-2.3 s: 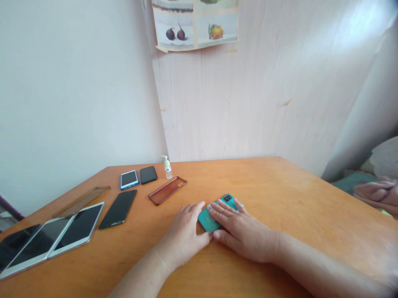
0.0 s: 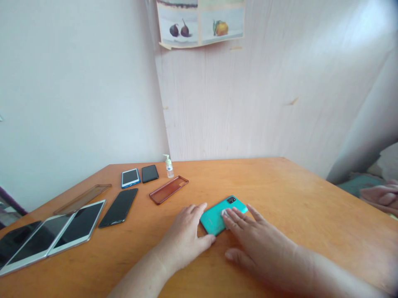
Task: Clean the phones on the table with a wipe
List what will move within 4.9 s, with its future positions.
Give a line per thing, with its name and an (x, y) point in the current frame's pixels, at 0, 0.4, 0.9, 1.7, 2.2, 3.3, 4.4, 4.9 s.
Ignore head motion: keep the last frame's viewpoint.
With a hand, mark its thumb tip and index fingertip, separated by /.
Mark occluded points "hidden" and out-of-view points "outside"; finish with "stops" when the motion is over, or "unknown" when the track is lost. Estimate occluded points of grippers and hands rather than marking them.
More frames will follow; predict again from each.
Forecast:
teal smartphone: (223, 215) (224, 215) (224, 215) (222, 216) (221, 216) (221, 217) (213, 220) (216, 217)
small white wipe: (225, 214) (215, 229) (215, 226) (238, 201) (228, 202) (235, 201) (224, 199) (227, 197)
left hand: (210, 236)/(209, 206) (210, 235)/(210, 208) (211, 236)/(211, 209) (212, 237)/(211, 209) (213, 238)/(211, 209) (215, 234)/(206, 221) (205, 237)/(195, 224) (205, 237)/(194, 223)
right hand: (228, 255)/(222, 218) (222, 287)/(214, 233) (223, 274)/(215, 228) (235, 229)/(234, 206) (231, 230)/(225, 207) (237, 227)/(230, 205) (221, 227)/(218, 203) (226, 219)/(222, 198)

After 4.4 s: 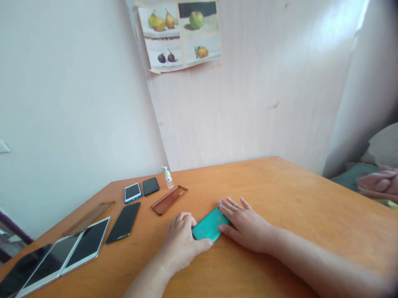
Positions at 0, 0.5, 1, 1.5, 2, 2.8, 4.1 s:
teal smartphone: (213, 224) (216, 221) (214, 223) (216, 211) (213, 206) (215, 209) (219, 207)
small white wipe: (221, 203) (224, 201) (223, 200) (211, 203) (212, 202) (228, 187) (206, 209)
left hand: (207, 242)/(196, 230) (206, 241)/(195, 229) (207, 243)/(194, 231) (204, 226)/(200, 218) (203, 224)/(202, 221) (203, 225)/(204, 221) (207, 223)/(207, 223)
right hand: (220, 230)/(217, 208) (224, 222)/(220, 203) (224, 224)/(220, 203) (218, 233)/(211, 204) (216, 238)/(209, 207) (227, 215)/(223, 191) (219, 247)/(206, 212)

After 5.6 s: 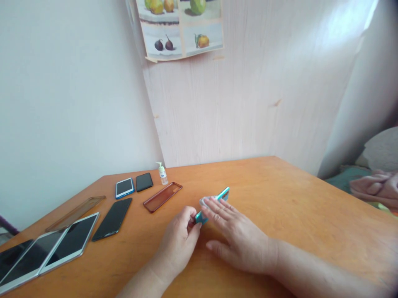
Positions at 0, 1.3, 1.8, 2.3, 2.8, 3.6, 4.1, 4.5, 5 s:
teal smartphone: (212, 207) (211, 208) (209, 208) (208, 207) (209, 209) (211, 215) stops
small white wipe: (204, 202) (209, 196) (211, 194) (211, 197) (212, 212) (218, 209) (220, 191) (216, 197) (216, 197)
right hand: (214, 241)/(203, 207) (218, 231)/(207, 201) (216, 233)/(208, 197) (216, 240)/(207, 203) (220, 214)/(212, 210) (221, 208)/(213, 206) (223, 210)/(215, 195) (220, 215)/(210, 202) (222, 217)/(213, 199)

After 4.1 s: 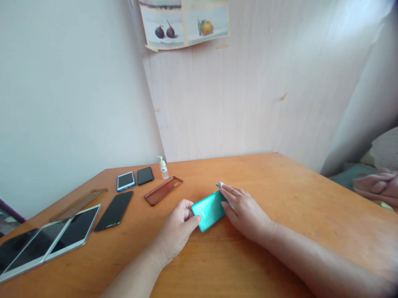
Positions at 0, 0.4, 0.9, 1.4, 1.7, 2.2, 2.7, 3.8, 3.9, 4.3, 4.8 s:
small white wipe: (221, 186) (216, 192) (216, 192) (205, 206) (208, 205) (217, 199) (225, 197) (222, 188) (229, 183) hidden hidden
left hand: (203, 216)/(198, 214) (202, 217)/(197, 215) (202, 216)/(197, 213) (203, 215)/(198, 213) (203, 216)/(198, 213) (203, 216)/(198, 212) (204, 218)/(198, 214) (204, 219)/(199, 215) (204, 219)/(199, 215) (202, 217)/(198, 214) (210, 225)/(200, 208)
right hand: (223, 205)/(216, 190) (220, 210)/(211, 196) (222, 212)/(213, 194) (217, 225)/(203, 205) (219, 221)/(207, 203) (222, 211)/(217, 201) (226, 199)/(228, 203) (222, 206)/(216, 194) (227, 199)/(223, 187) (215, 222)/(205, 203) (218, 212)/(214, 196)

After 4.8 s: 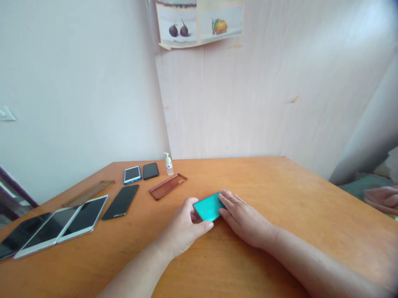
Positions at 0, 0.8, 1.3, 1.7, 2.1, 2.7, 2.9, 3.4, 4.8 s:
teal smartphone: (215, 206) (215, 216) stops
small white wipe: hidden hidden hidden hidden (206, 224) (219, 205) (217, 205) hidden hidden
left hand: (213, 223)/(204, 206) (211, 240)/(202, 217) (209, 236)/(204, 217) (208, 236)/(204, 217) (206, 234)/(204, 219) (207, 236)/(204, 213) (207, 236)/(205, 212) (208, 236)/(205, 210) (205, 232)/(202, 202)
right hand: (222, 211)/(218, 195) (225, 218)/(221, 202) (231, 220)/(227, 203) (231, 222)/(227, 205) (220, 252)/(207, 224) (225, 223)/(218, 207) (224, 225)/(217, 208) (225, 216)/(219, 202) (231, 214)/(227, 201)

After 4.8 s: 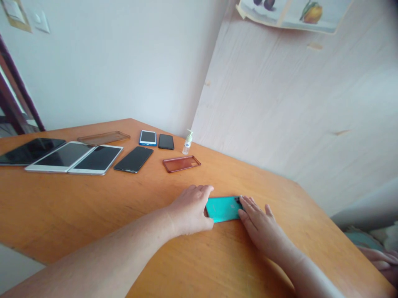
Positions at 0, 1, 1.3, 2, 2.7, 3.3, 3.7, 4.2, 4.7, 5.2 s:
small white wipe: hidden (244, 205) (213, 211) (235, 195) hidden hidden hidden (241, 198) (241, 199) (239, 201)
left hand: (210, 220)/(214, 191) (209, 218)/(213, 199) (208, 216)/(214, 198) (209, 218)/(215, 198) (210, 221)/(217, 194) (211, 221)/(219, 183) (211, 222)/(220, 184) (211, 223)/(220, 187) stops
right hand: (238, 215)/(235, 200) (245, 223)/(238, 206) (226, 239)/(214, 213) (233, 211)/(231, 196) (235, 209)/(232, 197) (227, 215)/(220, 199) (238, 209)/(235, 197) (239, 214)/(236, 199) (237, 216)/(235, 201) (241, 221)/(235, 204)

